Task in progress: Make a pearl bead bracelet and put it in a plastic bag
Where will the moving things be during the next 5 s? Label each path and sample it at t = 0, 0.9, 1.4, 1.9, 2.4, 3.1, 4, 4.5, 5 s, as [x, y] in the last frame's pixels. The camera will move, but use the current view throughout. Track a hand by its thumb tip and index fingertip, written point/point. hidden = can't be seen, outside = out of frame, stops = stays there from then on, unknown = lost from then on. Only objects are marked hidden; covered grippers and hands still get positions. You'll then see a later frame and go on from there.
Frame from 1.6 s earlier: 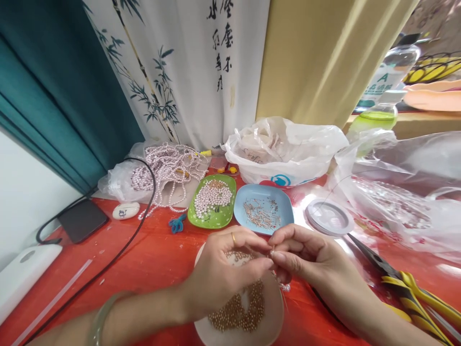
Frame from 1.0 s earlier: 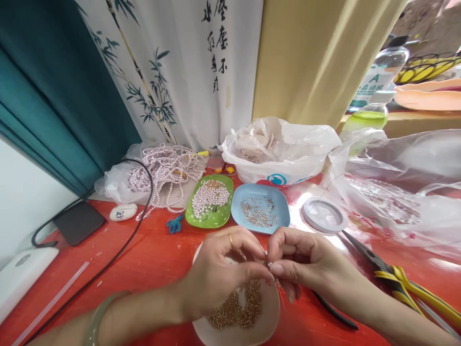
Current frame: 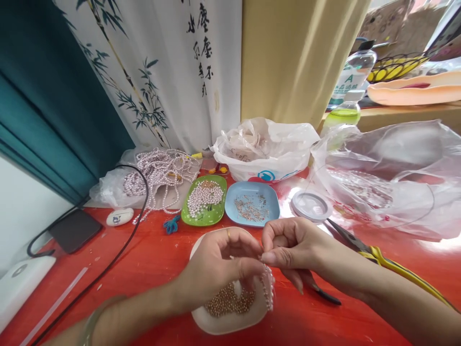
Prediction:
pearl bead bracelet: [267, 286] hidden hidden hidden [264, 328] [247, 279] [247, 279] [252, 279] [252, 271]
small black-handled pliers: [311, 283] [311, 283] [311, 283] [311, 283] [296, 254] [284, 281] [289, 283] [287, 274] [287, 291]
cream dish of gold beads: [230, 284] [230, 284] [211, 275] [196, 270] stops
left hand: [269, 265]/[261, 255] outside unknown
right hand: [257, 258]/[273, 262] [262, 323]/[257, 315] [248, 314]/[256, 319] [265, 280]/[253, 265] [298, 264]/[294, 236] [296, 280]/[276, 273] [292, 288]/[282, 300] [295, 287]/[279, 266] [296, 286]/[282, 309]

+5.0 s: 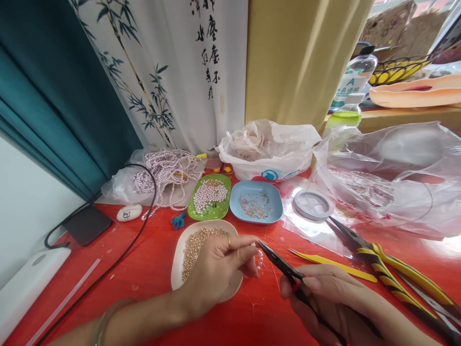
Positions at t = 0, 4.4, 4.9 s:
pearl bead bracelet: [258, 259] [249, 270] [254, 250]
left hand: [260, 244]/[263, 266] [259, 258]/[268, 263] [256, 255]/[267, 260]

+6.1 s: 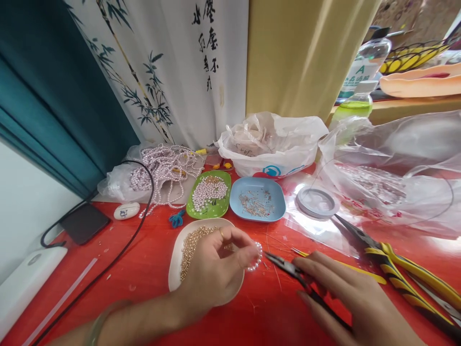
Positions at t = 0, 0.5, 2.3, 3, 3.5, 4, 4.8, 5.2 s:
pearl bead bracelet: [253, 257] [257, 289] [263, 288] [263, 259] [267, 256] stops
small black-handled pliers: [300, 275] [292, 258] [310, 264] hidden hidden [297, 285] stops
left hand: [258, 249]/[252, 249] [268, 264]/[261, 263] [271, 269]/[279, 269] [266, 256]/[262, 250] [266, 258]/[265, 252] [266, 261]/[264, 253] [268, 265]/[269, 255] [264, 264]/[271, 250]
right hand: [307, 286]/[288, 264] [276, 284]/[275, 270] [293, 279]/[288, 272] unknown

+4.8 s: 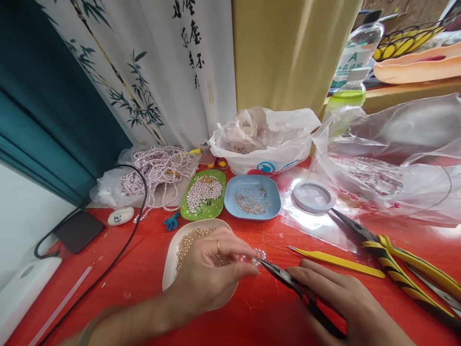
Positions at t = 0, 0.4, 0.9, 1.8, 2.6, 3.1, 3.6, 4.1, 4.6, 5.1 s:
pearl bead bracelet: [256, 256] [256, 255] [252, 259] [252, 254] [247, 270] [247, 265] [283, 337] [315, 279] [313, 221] [332, 211]
small black-handled pliers: [293, 283] [293, 284] [292, 281] [289, 284] [290, 280] [291, 258] [288, 261] stops
left hand: [260, 266]/[261, 256] [256, 265]/[263, 250] [260, 261]/[261, 250] [246, 264]/[255, 264] [252, 258]/[250, 269] [257, 256]/[251, 247] [275, 285]/[269, 281] [290, 345]/outside outside outside
right hand: [317, 295]/[278, 283] [313, 304]/[275, 290] [307, 302]/[277, 292] [304, 306]/[272, 292] [317, 299]/[278, 281] [298, 271]/[282, 253] [273, 336]/[261, 332] [296, 258]/[321, 293] [313, 227]/[316, 232] [319, 205]/[322, 218]

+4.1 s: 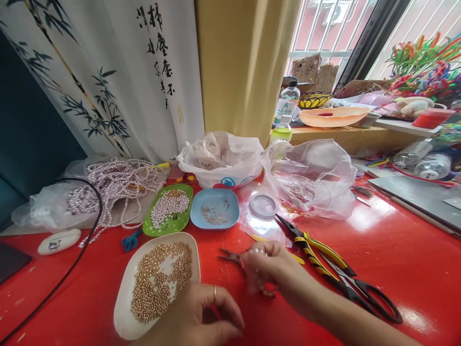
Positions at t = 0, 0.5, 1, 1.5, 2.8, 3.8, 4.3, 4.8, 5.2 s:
pearl bead bracelet: [255, 267] [262, 224] [272, 214] [251, 220] [282, 208] [232, 238] [231, 245] [245, 213] [234, 233]
small clear plastic bag: hidden [254, 222] [258, 223] [209, 211] [219, 235] [205, 245] [204, 279] [195, 265] [201, 272]
left hand: [237, 329]/[241, 331] outside [235, 335]/[247, 341] [204, 246]/[207, 216] [207, 246]/[207, 244] [196, 246]/[200, 240] [203, 308]/[224, 283] [211, 258]/[213, 269] [213, 265]/[214, 276]
right hand: [243, 253]/[258, 277] [262, 228]/[264, 233] [263, 210]/[267, 221] [233, 208]/[236, 226] [264, 210]/[273, 218] [227, 241]/[212, 247] [216, 247]/[210, 265] [215, 224]/[206, 222] [204, 238]/[193, 247]

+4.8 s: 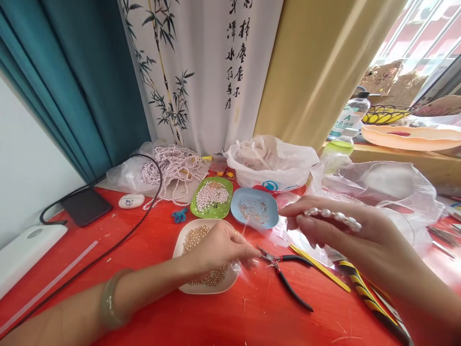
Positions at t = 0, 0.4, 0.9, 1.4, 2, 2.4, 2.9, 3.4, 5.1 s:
pearl bead bracelet: [332, 218] [317, 233] [325, 230] [292, 239] [276, 249] [270, 253] [262, 244] [265, 251] [268, 286]
small clear plastic bag: [254, 252] [259, 259] [262, 260] [260, 264] [260, 262] [260, 263] [260, 243] [265, 242] [267, 282]
left hand: [263, 252]/[261, 262] [265, 259]/[261, 269] [264, 261]/[261, 273] [271, 270]/[267, 280] [271, 287]/[272, 282] [269, 280]/[271, 278] [269, 262]/[273, 245] [253, 228]/[260, 226] [267, 256]/[281, 258]
right hand: [293, 220]/[281, 217] [283, 230]/[268, 234] [291, 228]/[277, 231] [278, 239]/[263, 225] [266, 247]/[264, 261] [266, 243]/[261, 246] [278, 222]/[267, 214] [287, 214]/[276, 214] [312, 145]/[302, 145]

